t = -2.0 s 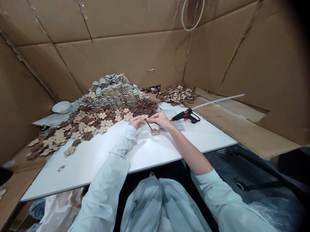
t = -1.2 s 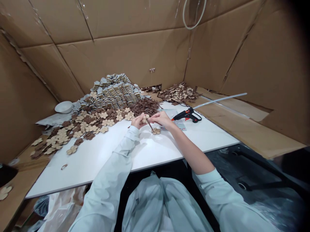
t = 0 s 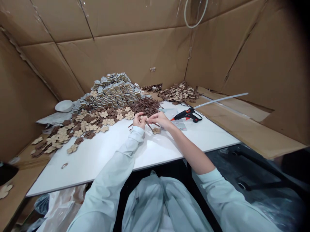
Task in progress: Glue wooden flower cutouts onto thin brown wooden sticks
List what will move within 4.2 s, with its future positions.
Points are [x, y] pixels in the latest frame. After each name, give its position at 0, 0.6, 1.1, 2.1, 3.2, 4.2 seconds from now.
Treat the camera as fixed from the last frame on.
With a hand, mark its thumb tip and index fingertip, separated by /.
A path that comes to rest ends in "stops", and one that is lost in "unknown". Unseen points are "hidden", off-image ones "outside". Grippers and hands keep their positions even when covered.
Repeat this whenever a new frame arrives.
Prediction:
left hand: [148, 116]/[143, 114] [135, 110]/[141, 114] [139, 123]/[137, 121] [136, 116]/[135, 111] [145, 115]/[145, 117] [144, 116]/[144, 115]

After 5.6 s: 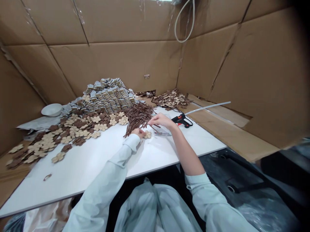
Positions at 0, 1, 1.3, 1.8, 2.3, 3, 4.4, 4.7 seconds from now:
light wooden flower cutout: [147, 135] [141, 124] [140, 123] [141, 124] [140, 126] stops
thin brown wooden stick: [156, 125] [149, 128] [148, 130] [149, 131] [148, 132] [145, 133] stops
left hand: [146, 133]/[143, 135] [143, 126]/[141, 121] [142, 126]/[140, 120] [144, 126]/[142, 121] [144, 125]/[141, 127] [143, 124]/[139, 126] [144, 127]/[142, 123] [144, 127]/[142, 122]
right hand: [149, 124]/[149, 126] [145, 123]/[143, 123] [144, 127]/[143, 128] [144, 127]/[144, 129] [144, 129]/[143, 130] [145, 127]/[143, 127] [143, 127]/[143, 127] [143, 128]/[143, 127]

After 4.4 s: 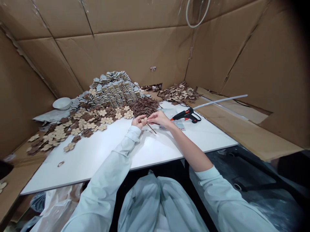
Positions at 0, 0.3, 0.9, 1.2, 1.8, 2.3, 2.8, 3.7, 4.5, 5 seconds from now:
left hand: [149, 120]/[147, 117] [149, 121]/[147, 116] [148, 118]/[147, 118] [148, 118]/[145, 114] [145, 116]/[145, 113] [146, 118]/[145, 116] [147, 118]/[144, 112] [111, 114]/[108, 116] [128, 120]/[122, 117] [127, 118]/[127, 115]

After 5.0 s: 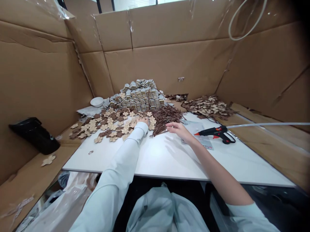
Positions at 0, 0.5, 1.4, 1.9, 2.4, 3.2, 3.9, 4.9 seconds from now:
left hand: [148, 123]/[149, 119] [144, 126]/[142, 123] [139, 127]/[140, 123] [138, 123]/[141, 122] [145, 124]/[144, 120] [135, 130]/[140, 122] [135, 126]/[135, 127] [154, 143]/[154, 141]
right hand: [167, 128]/[166, 126] [161, 133]/[159, 131] [149, 136]/[140, 128] [151, 135]/[144, 128] [146, 140]/[139, 135] [152, 143]/[143, 134] [152, 127]/[149, 123] [157, 140]/[154, 137]

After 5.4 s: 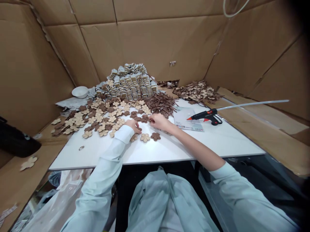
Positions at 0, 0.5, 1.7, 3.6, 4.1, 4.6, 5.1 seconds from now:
wooden flower cutout with dark brown back: [155, 136] [155, 136] [155, 136] [155, 136] [155, 136] [157, 137] [169, 128]
left hand: [140, 133]/[138, 128] [139, 125]/[140, 127] [129, 117]/[129, 117] [125, 112]/[124, 112] [127, 113]/[126, 113] [126, 111]/[126, 109] [130, 140]/[131, 138]
right hand: [152, 122]/[149, 121] [144, 122]/[142, 117] [145, 114]/[145, 116] [142, 111]/[140, 110] [145, 108]/[141, 107] [156, 141]/[153, 137] [164, 127]/[158, 126]

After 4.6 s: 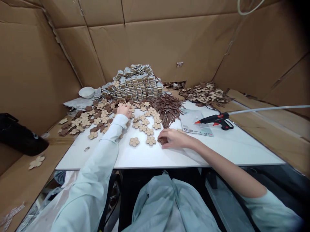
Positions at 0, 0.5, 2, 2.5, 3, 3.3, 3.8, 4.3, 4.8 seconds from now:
wooden flower cutout with dark brown back: [163, 140] [176, 131] stops
thin brown wooden stick: hidden [166, 130] [180, 122] [180, 119] [174, 119] [174, 122] [177, 123] [174, 121] [167, 118]
left hand: [132, 112]/[131, 110] [135, 142]/[136, 140] unknown
right hand: [162, 145]/[159, 140] [171, 130]/[164, 129] [177, 115]/[175, 114] [177, 115]/[176, 115] [179, 114]/[178, 116] [177, 116]/[175, 116] [177, 117]/[174, 116] [179, 114]/[174, 113] [175, 118]/[175, 118]

